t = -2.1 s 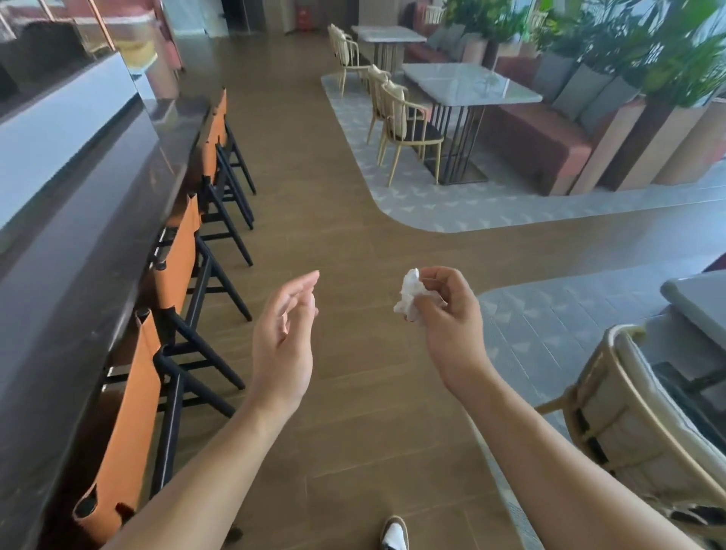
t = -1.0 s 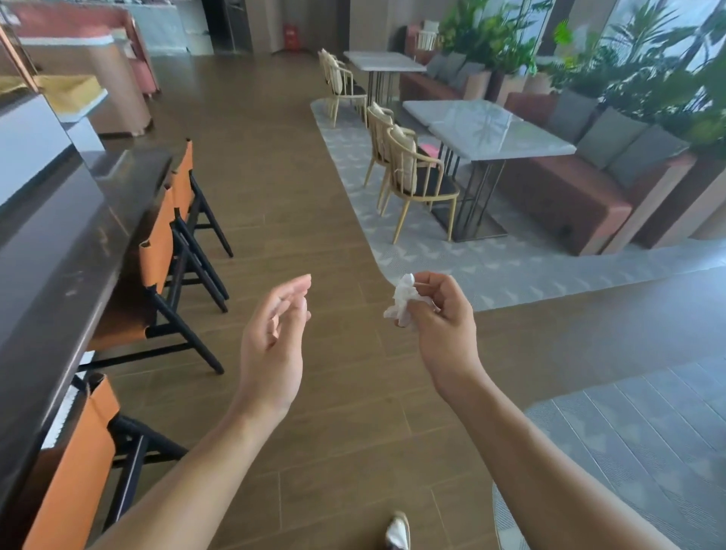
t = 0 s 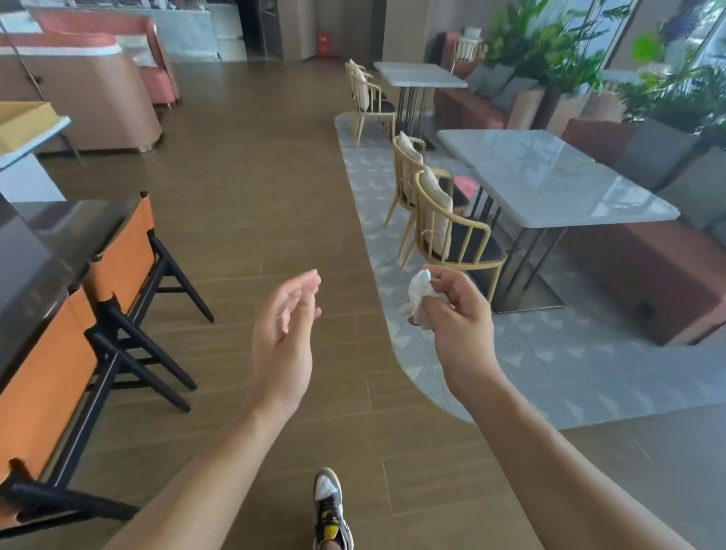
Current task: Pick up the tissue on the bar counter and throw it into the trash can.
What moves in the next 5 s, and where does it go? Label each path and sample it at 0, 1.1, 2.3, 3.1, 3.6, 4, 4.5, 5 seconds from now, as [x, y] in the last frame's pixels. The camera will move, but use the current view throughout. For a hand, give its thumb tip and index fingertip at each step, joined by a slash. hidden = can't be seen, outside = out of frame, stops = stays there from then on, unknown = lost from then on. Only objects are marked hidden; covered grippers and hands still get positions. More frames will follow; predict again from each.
crumpled white tissue: [421, 297] [386, 112] [365, 69] [385, 59] [398, 53] [430, 66] [465, 74] [476, 105]
left hand: [306, 288]/[321, 275] [326, 89]/[331, 84] [327, 48]/[330, 46] [360, 42]/[362, 40] [378, 36]/[380, 35] [413, 47]/[416, 46] [455, 55]/[458, 57] [471, 85]/[474, 86]
right hand: [426, 301]/[421, 276] [387, 105]/[383, 98] [365, 65]/[362, 57] [385, 56]/[384, 50] [398, 48]/[397, 44] [430, 61]/[431, 60] [466, 69]/[467, 69] [477, 101]/[478, 100]

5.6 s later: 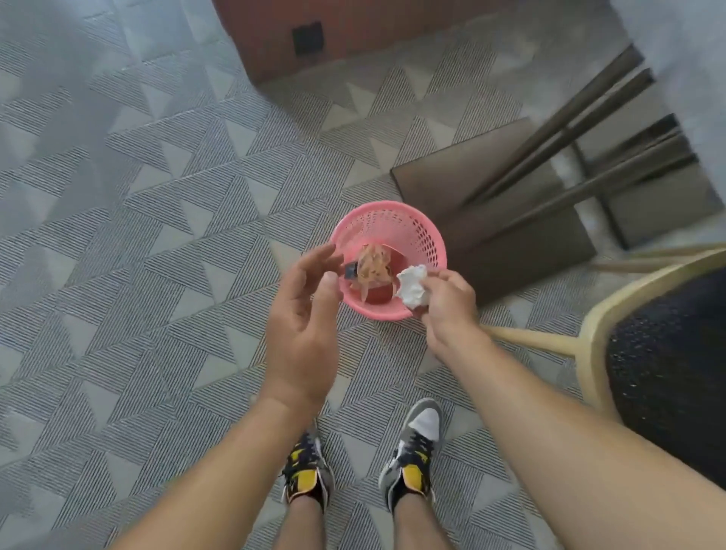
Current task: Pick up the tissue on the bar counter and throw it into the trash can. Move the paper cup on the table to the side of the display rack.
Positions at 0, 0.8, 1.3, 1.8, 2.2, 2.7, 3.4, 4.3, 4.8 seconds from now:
crumpled white tissue: [413, 286] [366, 293] [366, 293] [366, 293] [366, 293] hidden hidden hidden hidden
left hand: [327, 272]/[335, 244] [322, 259]/[323, 242] [331, 159]/[336, 124] unknown
right hand: [418, 285]/[419, 274] [380, 259]/[373, 266] [435, 151]/[412, 150] unknown

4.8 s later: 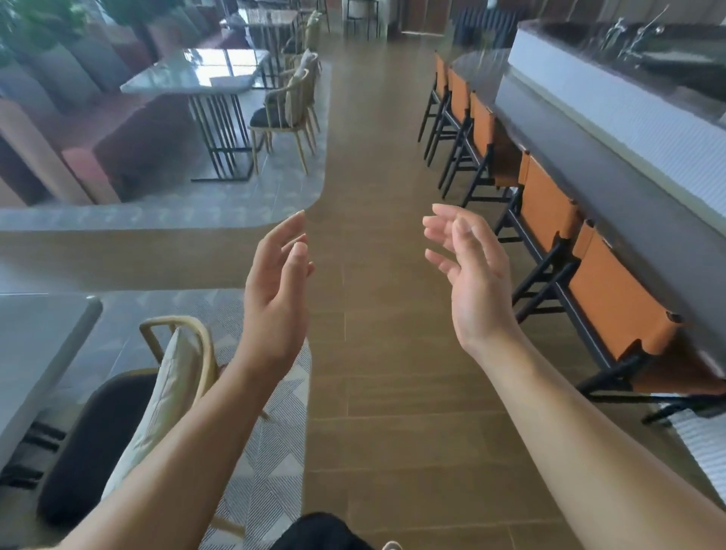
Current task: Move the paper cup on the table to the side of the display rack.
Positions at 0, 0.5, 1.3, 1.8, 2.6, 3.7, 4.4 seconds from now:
left hand: [295, 245]/[300, 218] [335, 124]/[338, 114] [361, 47]/[362, 43] [372, 24]/[372, 22] [354, 2]/[355, 2] outside outside
right hand: [457, 218]/[431, 211] [427, 102]/[412, 104] [416, 40]/[407, 41] [417, 18]/[410, 18] outside outside outside

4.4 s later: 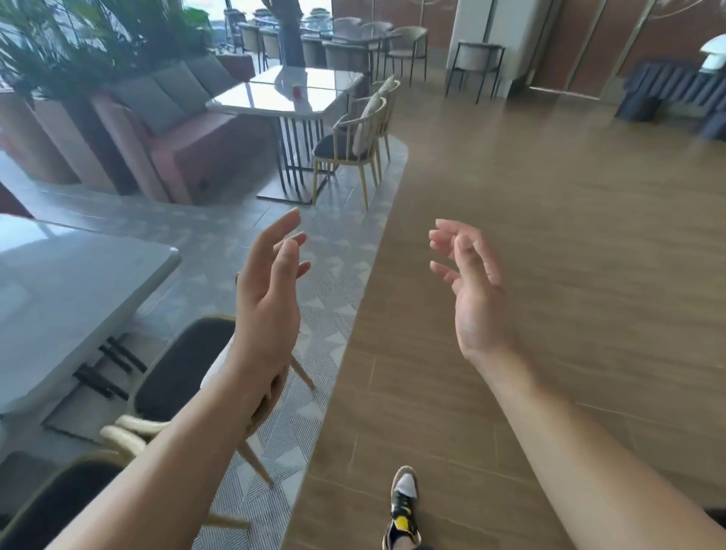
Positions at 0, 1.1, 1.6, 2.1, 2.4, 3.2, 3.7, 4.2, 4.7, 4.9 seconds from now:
red paper cup: [298, 93] [298, 93] [298, 93] [298, 93] [298, 93] [298, 93] [298, 93] [290, 92] [258, 68] [247, 65]
left hand: [284, 242]/[298, 216] [299, 72]/[302, 67] [298, 60]/[300, 56] [296, 42]/[296, 40] [282, 41]/[283, 39] [275, 40]/[275, 41] [278, 59]/[276, 58] [271, 64]/[268, 65] [250, 55]/[245, 57] [243, 54]/[237, 56]
right hand: [458, 232]/[432, 226] [353, 59]/[346, 62] [338, 50]/[331, 54] [327, 33]/[323, 38] [313, 35]/[309, 38] [291, 44]/[292, 40] [294, 84]/[300, 81] [286, 89]/[289, 88] [254, 66]/[255, 65] [244, 62]/[242, 61]

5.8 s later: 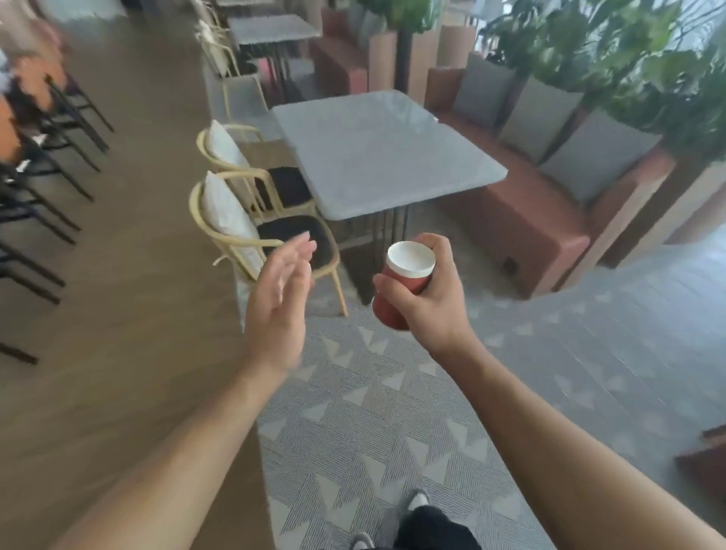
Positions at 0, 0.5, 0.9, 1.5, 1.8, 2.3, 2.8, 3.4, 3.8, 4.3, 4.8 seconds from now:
red paper cup: [403, 285] [228, 206] [156, 144] [41, 113] [25, 101] [43, 69] [48, 49] [33, 30] [43, 26] [42, 10] [35, 3]
left hand: [303, 258]/[312, 235] [125, 199]/[129, 187] [59, 150]/[58, 138] outside outside outside outside outside outside outside outside
right hand: [377, 281]/[406, 251] [203, 204]/[220, 185] [131, 140]/[143, 122] [16, 108]/[32, 94] [0, 95]/[16, 82] [24, 64]/[37, 55] [31, 43]/[42, 37] [21, 28]/[28, 18] [32, 23]/[39, 16] [31, 7]/[37, 1] [26, 0]/outside

